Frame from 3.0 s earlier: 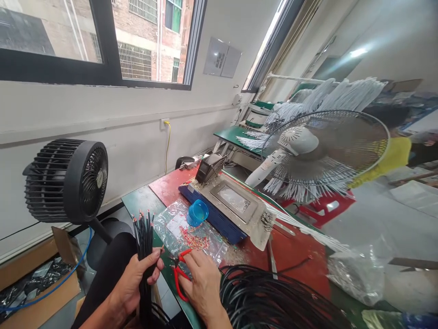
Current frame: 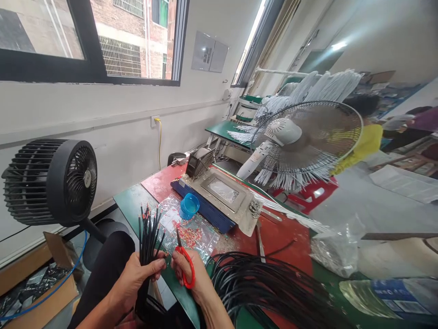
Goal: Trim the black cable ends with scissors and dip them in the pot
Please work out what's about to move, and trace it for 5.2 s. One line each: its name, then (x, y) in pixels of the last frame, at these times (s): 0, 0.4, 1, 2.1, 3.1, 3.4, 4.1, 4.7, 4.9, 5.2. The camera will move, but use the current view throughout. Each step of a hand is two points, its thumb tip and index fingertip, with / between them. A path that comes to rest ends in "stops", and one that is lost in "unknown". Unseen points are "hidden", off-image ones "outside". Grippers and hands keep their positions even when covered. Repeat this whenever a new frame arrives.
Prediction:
red-handled scissors: (183, 260) (182, 260) (172, 263) (181, 261) (180, 264) (181, 267) (180, 270) (180, 276) (180, 278) (179, 272)
bundle of black cables: (146, 258) (143, 257) (139, 257) (146, 260) (150, 261) (152, 262) (153, 264) stops
left hand: (166, 258)/(165, 257) (164, 258)/(162, 256) (157, 252)/(156, 249) (165, 264)/(163, 261) (168, 265)/(168, 269) (167, 269)/(167, 268) (167, 271)/(167, 277) (166, 278)/(162, 281) (166, 281)/(163, 285) (166, 276)/(164, 280)
right hand: (174, 250)/(172, 268) (173, 250)/(170, 264) (169, 260)/(172, 259) (170, 254)/(170, 265) (171, 255)/(172, 271) (170, 259)/(170, 273) (169, 260)/(167, 277) (167, 269)/(168, 287) (166, 270)/(169, 290) (167, 261)/(169, 282)

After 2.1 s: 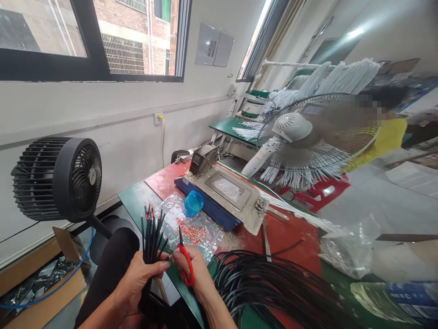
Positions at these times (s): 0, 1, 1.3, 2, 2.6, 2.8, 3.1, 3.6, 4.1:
red-handled scissors: (185, 258) (184, 261) (185, 264) (184, 267) (184, 273) (184, 274) (183, 269) (183, 263) (183, 263)
bundle of black cables: (150, 256) (155, 257) (156, 258) (157, 260) (157, 264) (157, 264) (157, 263) (154, 255) (154, 255)
left hand: (169, 260)/(167, 257) (172, 261)/(172, 265) (171, 265)/(171, 264) (171, 268)/(171, 273) (170, 274)/(167, 277) (170, 277)/(168, 281) (170, 272)/(168, 276) (169, 257)/(169, 259) (168, 258)/(169, 261)
right hand: (174, 251)/(174, 262) (175, 252)/(176, 267) (174, 255)/(174, 269) (173, 257)/(171, 273) (171, 266)/(172, 283) (170, 267)/(173, 286) (171, 258)/(173, 278) (168, 260)/(175, 270) (171, 256)/(175, 269)

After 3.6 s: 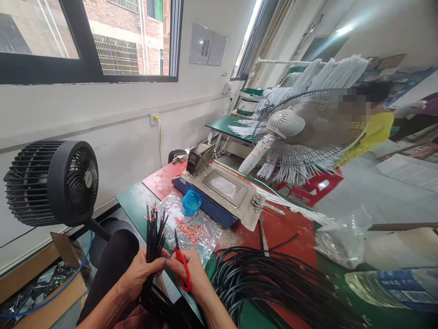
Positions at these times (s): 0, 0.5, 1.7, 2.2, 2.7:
red-handled scissors: (181, 262) (182, 262) (160, 278) (187, 259) (205, 203)
bundle of black cables: (153, 256) (153, 256) (146, 259) (135, 258) (119, 252)
single black cable: hidden hidden (159, 262) (172, 290) (201, 251)
left hand: (168, 257)/(168, 259) (167, 258)/(168, 261) (159, 248)/(160, 247) (147, 246)/(152, 246) (125, 251)/(130, 258)
right hand: (167, 260)/(175, 269) (169, 256)/(174, 269) (163, 272)/(157, 264) (182, 250)/(178, 241) (197, 201)/(199, 202)

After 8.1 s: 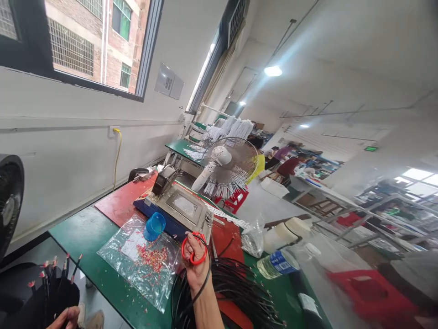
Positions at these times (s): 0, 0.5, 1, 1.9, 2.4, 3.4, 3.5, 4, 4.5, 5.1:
red-handled scissors: (195, 248) (263, 289) (207, 288) (143, 301) (145, 303) (154, 289) (156, 286) (155, 291) (156, 296) (156, 298)
bundle of black cables: hidden (93, 297) (99, 303) (97, 298) (105, 292) (117, 299) (118, 299) (120, 301) (121, 305) (122, 306)
single black cable: (199, 294) (237, 311) hidden hidden hidden hidden hidden hidden hidden hidden
right hand: (190, 235)/(189, 238) (252, 274)/(252, 277) (194, 285)/(192, 276) (133, 307)/(140, 307) (133, 301)/(152, 307) (144, 283)/(142, 302) (148, 275)/(142, 300) (147, 280)/(141, 307) (143, 288)/(141, 313) (141, 289)/(139, 316)

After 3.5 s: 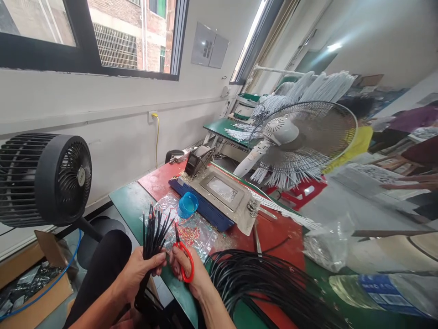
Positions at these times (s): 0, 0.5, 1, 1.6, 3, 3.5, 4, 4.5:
red-handled scissors: (183, 256) (181, 260) (182, 264) (181, 266) (180, 270) (180, 267) (180, 261) (181, 261)
left hand: (167, 252)/(166, 260) (167, 252)/(165, 265) (166, 259)/(166, 269) (166, 264)/(165, 272) (163, 268)/(162, 273) (164, 269)/(164, 271) (163, 259)/(165, 260) (164, 259)/(166, 260)
right hand: (174, 244)/(170, 263) (173, 248)/(169, 268) (170, 254)/(169, 273) (168, 254)/(166, 274) (166, 260)/(167, 282) (166, 259)/(167, 278) (171, 250)/(168, 271) (173, 248)/(168, 269)

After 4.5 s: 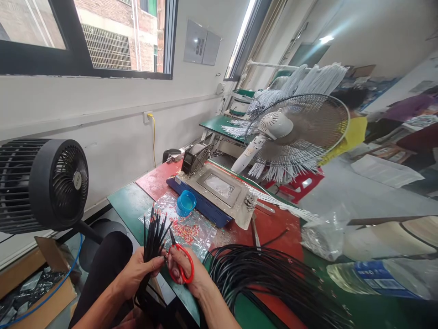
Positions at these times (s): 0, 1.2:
red-handled scissors: (180, 259) (155, 277)
bundle of black cables: (150, 258) (139, 258)
left hand: (163, 258)/(166, 259) (153, 246)/(155, 248)
right hand: (171, 246)/(168, 268) (156, 269)/(150, 261)

